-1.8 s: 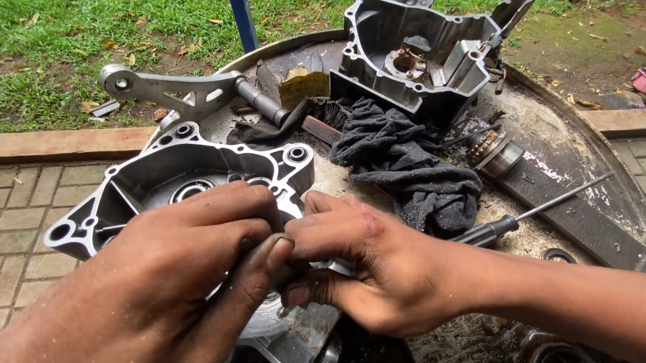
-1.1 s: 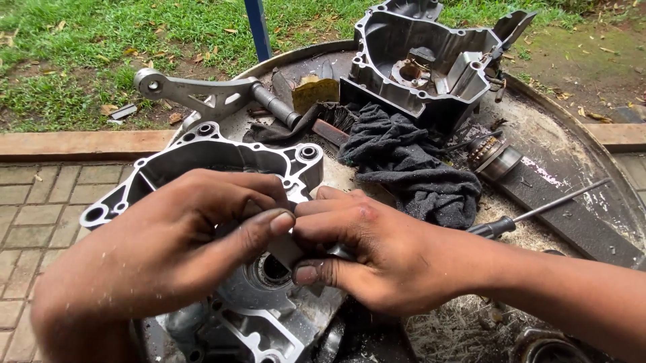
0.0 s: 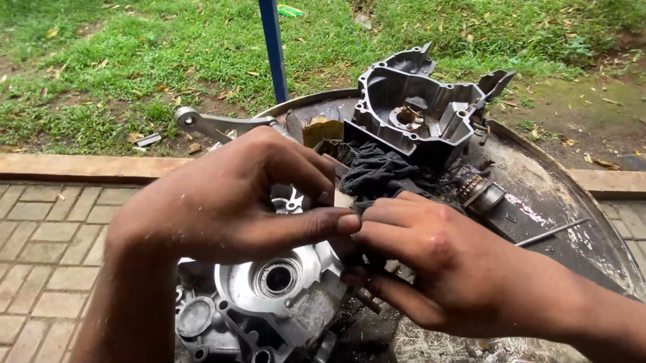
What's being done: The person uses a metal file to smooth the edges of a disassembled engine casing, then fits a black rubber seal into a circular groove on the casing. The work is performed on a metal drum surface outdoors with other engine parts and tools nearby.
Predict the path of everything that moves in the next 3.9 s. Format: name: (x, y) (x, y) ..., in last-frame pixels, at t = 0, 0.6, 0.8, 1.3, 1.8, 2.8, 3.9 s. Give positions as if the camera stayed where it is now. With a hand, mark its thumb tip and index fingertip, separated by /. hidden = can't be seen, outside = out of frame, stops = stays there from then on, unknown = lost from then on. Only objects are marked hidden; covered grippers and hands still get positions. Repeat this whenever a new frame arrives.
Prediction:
flat metal file blade: (343, 249) (326, 240) (316, 248) (309, 255) (305, 261) (298, 252) (300, 255)
left hand: (363, 229)/(310, 246) (362, 207)/(334, 227) (349, 218)/(320, 237) (334, 238)/(286, 247) (329, 240)/(262, 252) (314, 238)/(247, 251) (314, 235)/(260, 260)
right hand: (350, 278)/(349, 259) (340, 280)/(343, 266) (339, 282)/(356, 266) (321, 277)/(320, 255) (298, 280)/(306, 272) (292, 268)/(306, 269) (315, 268)/(303, 277)

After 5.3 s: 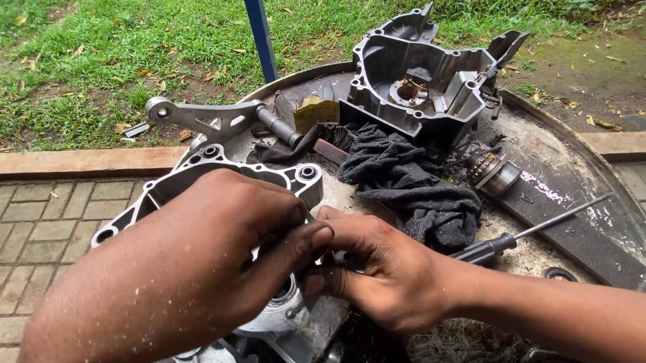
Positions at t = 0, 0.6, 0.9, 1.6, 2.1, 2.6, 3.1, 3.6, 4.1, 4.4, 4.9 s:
flat metal file blade: (305, 268) (299, 271) (304, 276) (304, 279) (303, 282) (305, 284) (307, 286) hidden hidden hidden hidden
left hand: (325, 240)/(269, 275) (324, 246)/(273, 283) (329, 249)/(273, 289) (319, 253)/(274, 285) (325, 255)/(260, 288) (333, 248)/(280, 288) (321, 262)/(274, 288) (336, 247)/(283, 296) (332, 243)/(278, 288) (324, 249)/(274, 285) (331, 253)/(271, 298)
right hand: (304, 280)/(302, 291) (298, 278)/(295, 287) (298, 287)/(297, 289) (294, 284)/(299, 287) (298, 293)/(292, 293) (299, 292)/(296, 287) (299, 292)/(294, 291) (297, 296)/(290, 290) (296, 289)/(299, 289) (294, 288)/(294, 291) (296, 299)/(291, 296)

